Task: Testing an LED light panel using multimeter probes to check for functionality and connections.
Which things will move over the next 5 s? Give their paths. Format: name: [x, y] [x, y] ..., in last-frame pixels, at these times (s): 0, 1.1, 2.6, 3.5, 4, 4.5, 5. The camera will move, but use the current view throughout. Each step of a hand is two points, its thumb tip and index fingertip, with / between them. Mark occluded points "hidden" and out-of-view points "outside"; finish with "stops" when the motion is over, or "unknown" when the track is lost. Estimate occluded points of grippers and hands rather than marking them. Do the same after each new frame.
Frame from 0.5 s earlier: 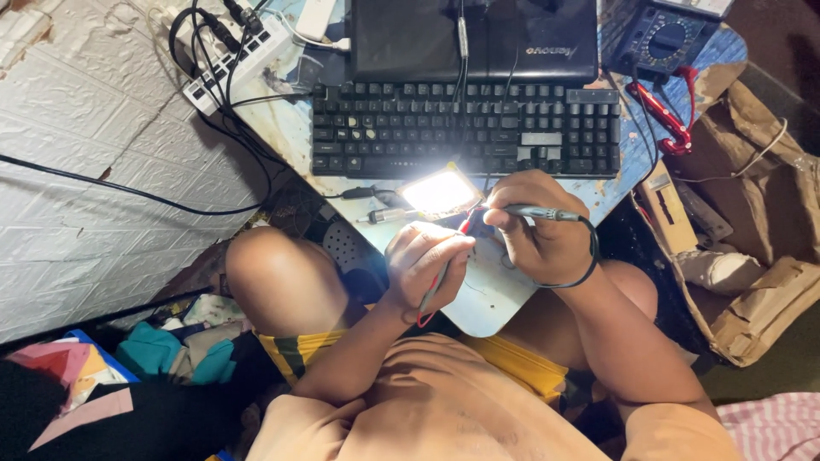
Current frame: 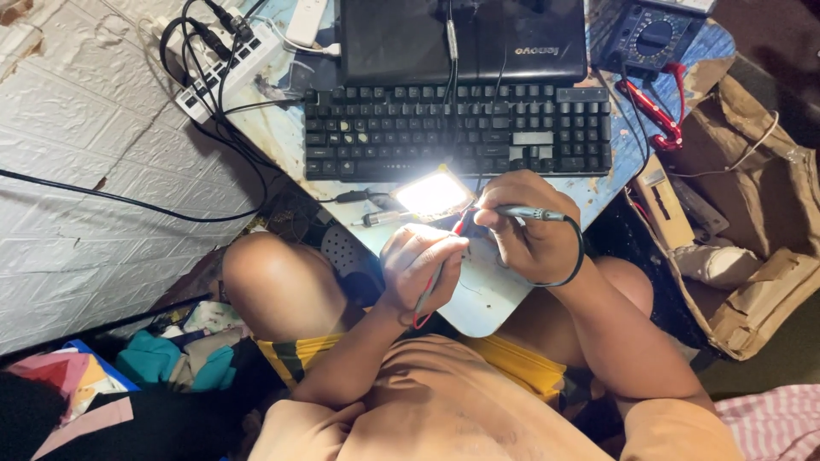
red-tipped multimeter probe: [442, 264] [478, 254] [578, 191] [576, 200] [550, 233] [482, 285] [451, 216]
gray multimeter probe with black lead: [519, 211] [525, 266] [634, 211] [635, 216] [610, 253] [569, 303] [544, 245]
white power adapter: [306, 20] [306, 20] hidden [324, 33] hidden hidden hidden
left hand: [459, 252]/[468, 241] [483, 278]/[482, 278] unknown
right hand: [476, 211]/[479, 208] [481, 269]/[503, 244] [579, 196]/[612, 181] [580, 197]/[614, 185] [547, 249]/[588, 223] [546, 283]/[559, 274] [491, 218]/[518, 205]

